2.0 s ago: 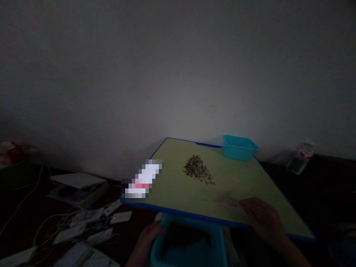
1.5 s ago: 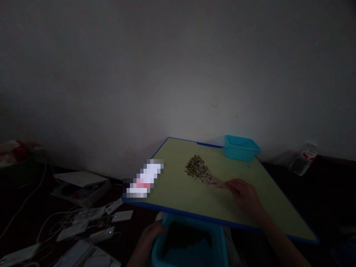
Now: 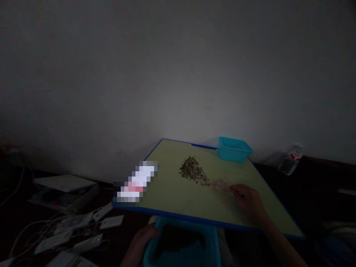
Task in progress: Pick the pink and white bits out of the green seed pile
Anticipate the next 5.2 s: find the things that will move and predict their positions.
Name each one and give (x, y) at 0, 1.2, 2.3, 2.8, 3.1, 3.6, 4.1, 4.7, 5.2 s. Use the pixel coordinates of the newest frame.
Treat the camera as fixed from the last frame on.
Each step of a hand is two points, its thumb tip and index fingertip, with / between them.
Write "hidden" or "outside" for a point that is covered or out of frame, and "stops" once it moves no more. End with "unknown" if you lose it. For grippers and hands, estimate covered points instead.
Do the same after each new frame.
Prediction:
clear plastic triangle ruler with pink print: (223, 186) (223, 188) (218, 187) (218, 188) stops
right hand: (235, 191)/(230, 189) (236, 193)/(231, 191) (232, 192)/(227, 190) (232, 194)/(226, 192) (230, 194)/(224, 191) (231, 193)/(226, 191) (230, 195)/(224, 193) stops

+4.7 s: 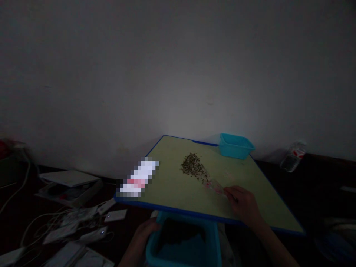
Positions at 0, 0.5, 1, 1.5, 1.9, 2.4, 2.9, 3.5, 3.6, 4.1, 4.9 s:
clear plastic triangle ruler with pink print: (215, 186) (216, 186) (218, 187) (221, 191) (223, 192) (221, 191) (218, 189) (215, 187) (215, 187) (212, 184) (210, 182)
right hand: (230, 194)/(224, 191) (230, 192)/(225, 189) (232, 195)/(227, 191) (235, 199)/(230, 195) (236, 200)/(232, 196) (234, 200)/(229, 196) (233, 198)/(228, 195) (228, 193)/(223, 190) (228, 193)/(222, 190) (224, 190)/(220, 188) (223, 189)/(219, 186)

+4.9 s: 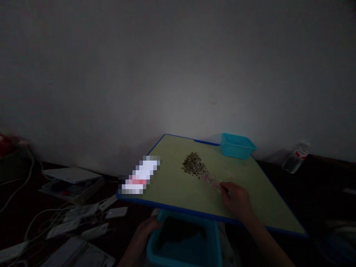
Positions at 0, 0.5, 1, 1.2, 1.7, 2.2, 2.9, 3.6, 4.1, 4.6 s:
clear plastic triangle ruler with pink print: (211, 181) (210, 181) (208, 181) (206, 181) (206, 181) (204, 184) (207, 184) (201, 184) (203, 186) (175, 196)
right hand: (224, 188)/(220, 185) (223, 188)/(218, 186) (222, 188)/(216, 186) (219, 188)/(215, 185) (220, 187)/(215, 186) (218, 190)/(212, 189) (220, 193)/(214, 190) (214, 188)/(208, 185) (217, 194)/(210, 191) (185, 220)/(180, 205)

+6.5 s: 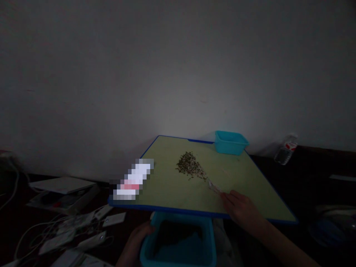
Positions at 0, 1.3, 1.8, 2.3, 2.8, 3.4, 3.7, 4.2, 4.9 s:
clear plastic triangle ruler with pink print: (214, 187) (227, 162) (220, 164) (220, 162) (194, 155) (192, 166) (190, 167) (188, 170) (188, 172)
blue plastic tub with dark seeds inside: (179, 240) (179, 236) (180, 234) (181, 232) (181, 230) (180, 234) stops
right hand: (228, 204)/(221, 196) (236, 167)/(233, 164) (229, 164)/(226, 163) (229, 167)/(226, 165) (202, 157)/(199, 156) (200, 165)/(198, 166) (199, 166)/(197, 167) (197, 170)/(196, 171) (196, 174)/(195, 173)

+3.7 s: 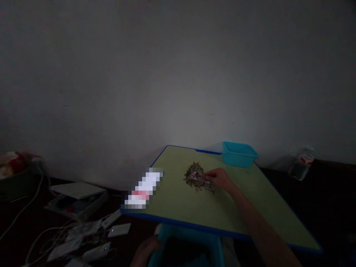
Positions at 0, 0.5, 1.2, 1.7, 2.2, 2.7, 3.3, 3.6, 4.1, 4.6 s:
clear plastic triangle ruler with pink print: (199, 178) (196, 181) (196, 183) (195, 185) (195, 184) (196, 186) (197, 187) (197, 192) (192, 194) (178, 198)
right hand: (208, 177)/(205, 178) (206, 181)/(204, 182) (205, 185)/(203, 185) (205, 186)/(203, 185) (204, 186)/(202, 185) (205, 187)/(203, 187) (208, 189)/(205, 190) (208, 191)/(205, 191) (203, 193)/(200, 192) (189, 194)/(186, 194)

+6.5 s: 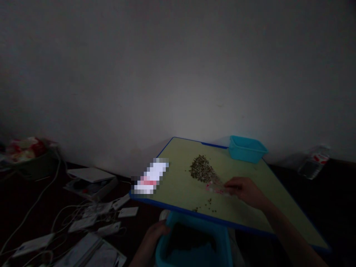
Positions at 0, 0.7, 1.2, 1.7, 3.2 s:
clear plastic triangle ruler with pink print: (216, 187) (210, 203) (203, 206) (204, 209) (206, 169)
right hand: (228, 191)/(224, 190) (224, 206)/(220, 206) (216, 208)/(212, 209) (218, 211)/(214, 211) (217, 172)/(215, 172)

